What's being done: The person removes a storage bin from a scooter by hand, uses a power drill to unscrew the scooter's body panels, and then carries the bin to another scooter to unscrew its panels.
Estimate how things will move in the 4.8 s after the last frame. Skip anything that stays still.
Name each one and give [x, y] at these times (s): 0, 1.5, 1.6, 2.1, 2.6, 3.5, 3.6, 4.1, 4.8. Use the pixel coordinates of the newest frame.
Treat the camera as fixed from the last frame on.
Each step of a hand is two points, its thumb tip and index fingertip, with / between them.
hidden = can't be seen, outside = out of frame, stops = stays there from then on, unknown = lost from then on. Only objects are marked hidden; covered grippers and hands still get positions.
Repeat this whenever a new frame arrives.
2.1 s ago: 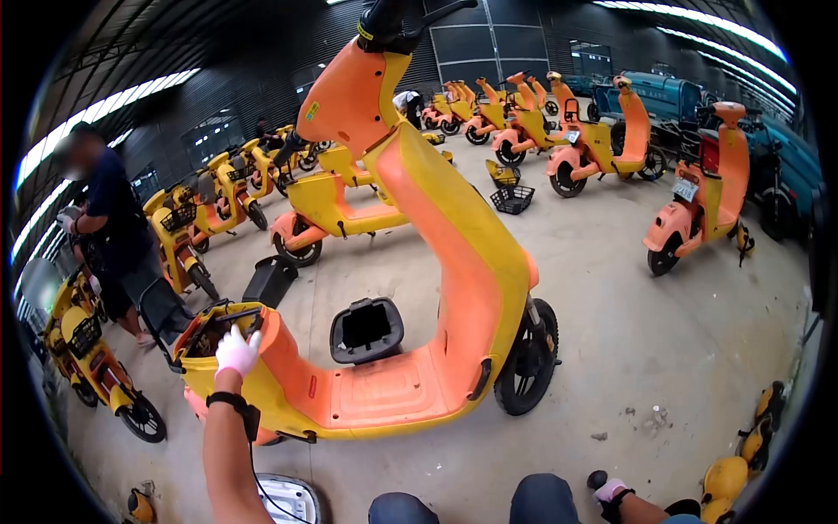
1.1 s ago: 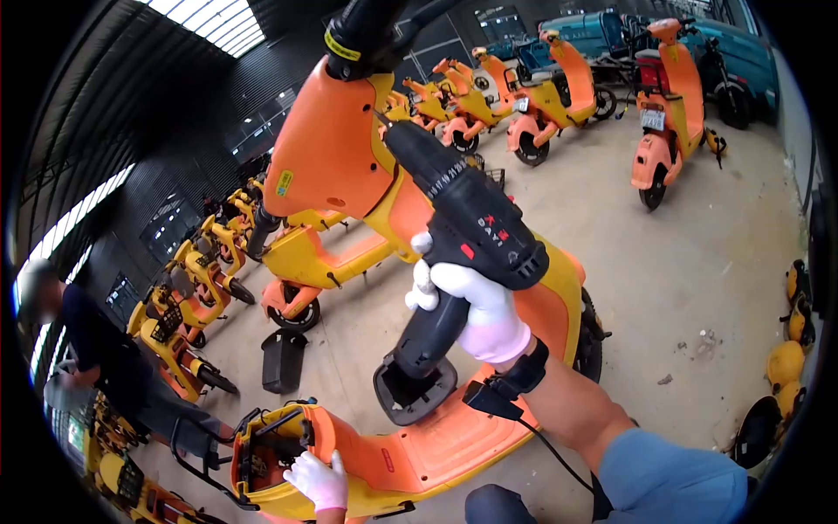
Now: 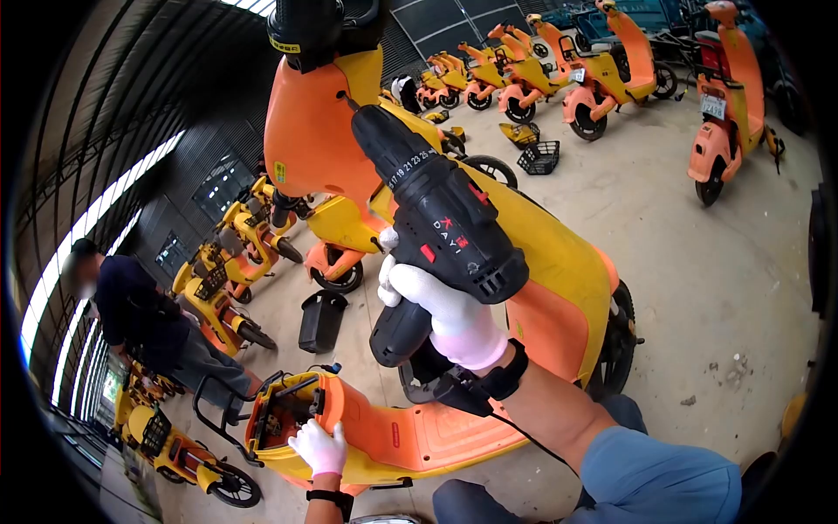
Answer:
black cordless power drill: [437, 225] [458, 206] [455, 206] [469, 209] [478, 214] [604, 310] [583, 318] [564, 325] [642, 345]
left hand: [338, 424]/[317, 424] [337, 423]/[316, 421] [337, 423]/[316, 421] [336, 423]/[315, 422] [315, 113]/[345, 133] [410, 363]/[420, 367] [479, 392]/[480, 386] [557, 400]/[551, 378] [562, 395]/[544, 388]
right hand: [397, 268]/[390, 236] [421, 259]/[413, 246] [418, 260]/[412, 243] [433, 263]/[429, 244] [441, 262]/[432, 224] [580, 348]/[558, 316] [573, 355]/[564, 336] [571, 357]/[567, 341] [637, 368]/[640, 349]

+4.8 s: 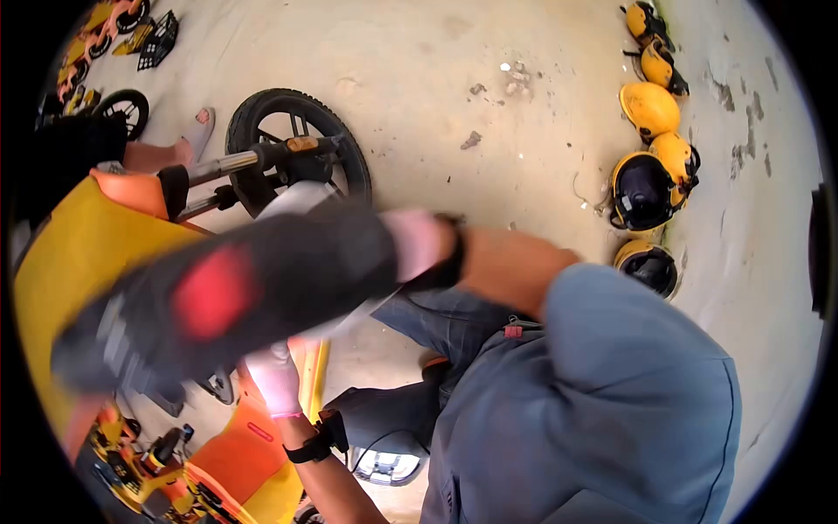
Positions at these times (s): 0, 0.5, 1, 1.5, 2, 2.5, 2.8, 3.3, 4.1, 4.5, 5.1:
black cordless power drill: [242, 291] [540, 188] [571, 261] [545, 238] [314, 201] [96, 360] [101, 326] hidden hidden hidden hidden
left hand: [281, 323]/[267, 318] [374, 292]/[372, 290] [455, 177]/[444, 174] [444, 257]/[441, 262] [197, 377]/[198, 378] [191, 414]/[181, 409] unknown
right hand: [273, 332]/[239, 313] [538, 206]/[538, 204] [567, 277]/[567, 270] [541, 256]/[524, 229] [332, 289]/[302, 200] [163, 414]/[118, 369] [153, 383]/[115, 357] unknown

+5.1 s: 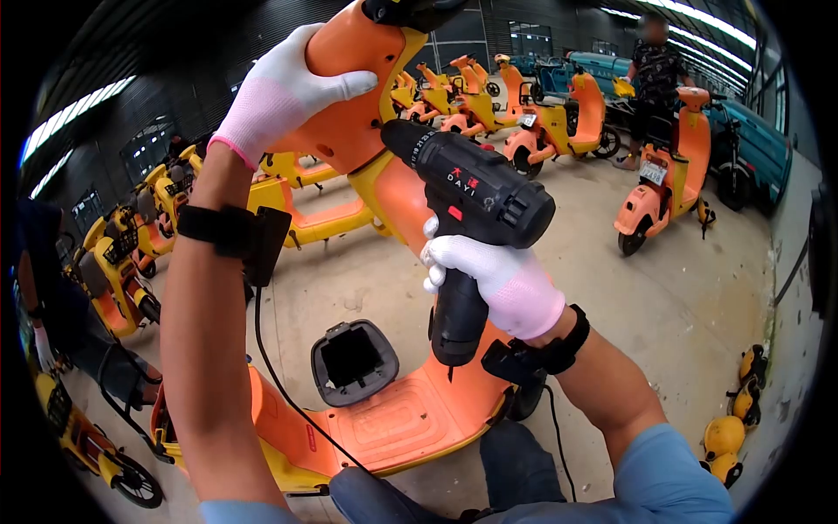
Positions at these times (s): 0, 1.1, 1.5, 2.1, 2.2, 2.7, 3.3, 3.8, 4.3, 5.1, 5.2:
black cordless power drill: [471, 210] [481, 221] [490, 215] [527, 241] [538, 245] [558, 254] [549, 264] [546, 258] [545, 260] [538, 274] [536, 275]
black storage bin with gray rim: [354, 362] [354, 362] [354, 362] [354, 362] [354, 362] [354, 362] [354, 362] [354, 362] [356, 363] [355, 339] [353, 338]
left hand: [364, 80]/[335, 35] [361, 133]/[361, 156] [387, 108]/[388, 134] [388, 120]/[368, 137] [391, 121]/[370, 140] [373, 271]/[367, 280] [343, 358]/[341, 368] [337, 375]/[310, 378] [338, 384]/[341, 391] [329, 365]/[328, 360] [327, 365]/[326, 358]
right hand: [434, 241]/[432, 223] [449, 262]/[441, 228] [463, 259]/[452, 228] [502, 285]/[493, 251] [511, 289]/[501, 254] [528, 290]/[518, 256] stops

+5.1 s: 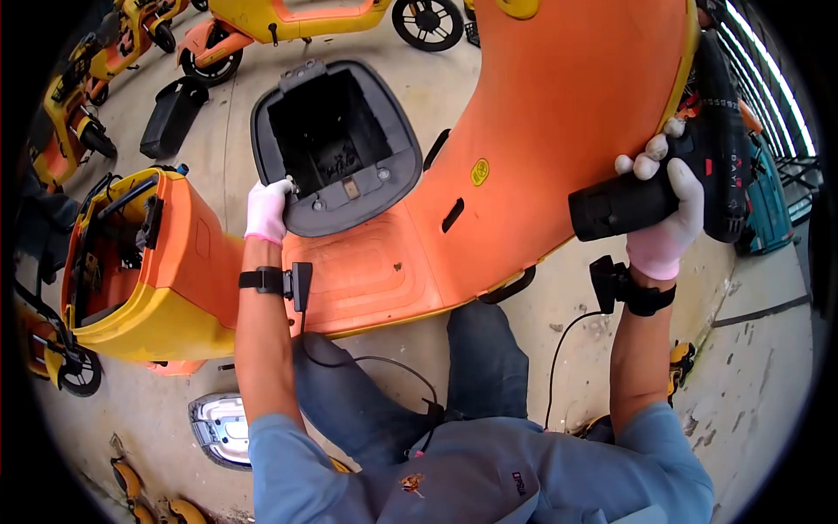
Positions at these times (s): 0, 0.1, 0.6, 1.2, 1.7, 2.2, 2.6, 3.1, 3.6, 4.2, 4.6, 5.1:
black cordless power drill: [700, 164] [698, 164] [703, 157] [711, 167] [680, 371] [700, 416] [706, 381] [733, 277] [725, 227] [645, 114] [590, 24] [567, 8]
black storage bin with gray rim: [335, 147] [331, 153] [250, 192] hidden hidden hidden [768, 386] hidden [727, 31] outside outside outside
left hand: [290, 179]/[290, 172] [289, 180]/[288, 169] [267, 279]/[265, 249] outside unknown
right hand: [679, 165]/[671, 120] [680, 166]/[670, 120] [656, 162]/[654, 129] [697, 196]/[686, 163] [683, 399]/[686, 399] [698, 438]/[697, 440] [706, 400]/[704, 404] [735, 290]/[734, 294] [733, 240]/[729, 246] [654, 124]/[654, 129] [596, 29]/[597, 32] [577, 11]/[579, 13]

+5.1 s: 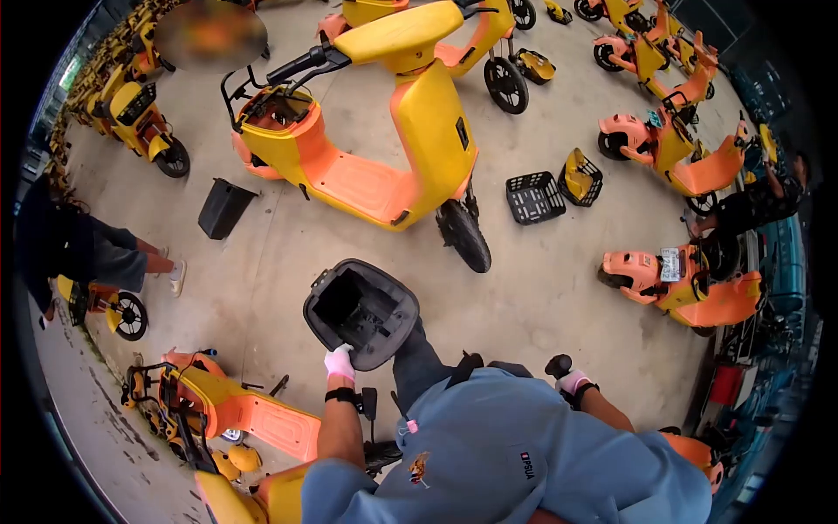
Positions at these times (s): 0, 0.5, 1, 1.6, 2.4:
black cordless power drill: [560, 369] [541, 318] [529, 298] [512, 296] [480, 311]
black storage bin with gray rim: [361, 313] [346, 266] [335, 241] [315, 249] [312, 243]
left hand: [349, 341]/[344, 336] [329, 287]/[327, 284] [329, 265]/[326, 261] [318, 268]/[320, 269] [315, 270]/[318, 277]
right hand: [557, 386]/[560, 386] [541, 334]/[544, 335] [531, 314]/[535, 306] [517, 310]/[513, 298] [479, 326]/[484, 325]

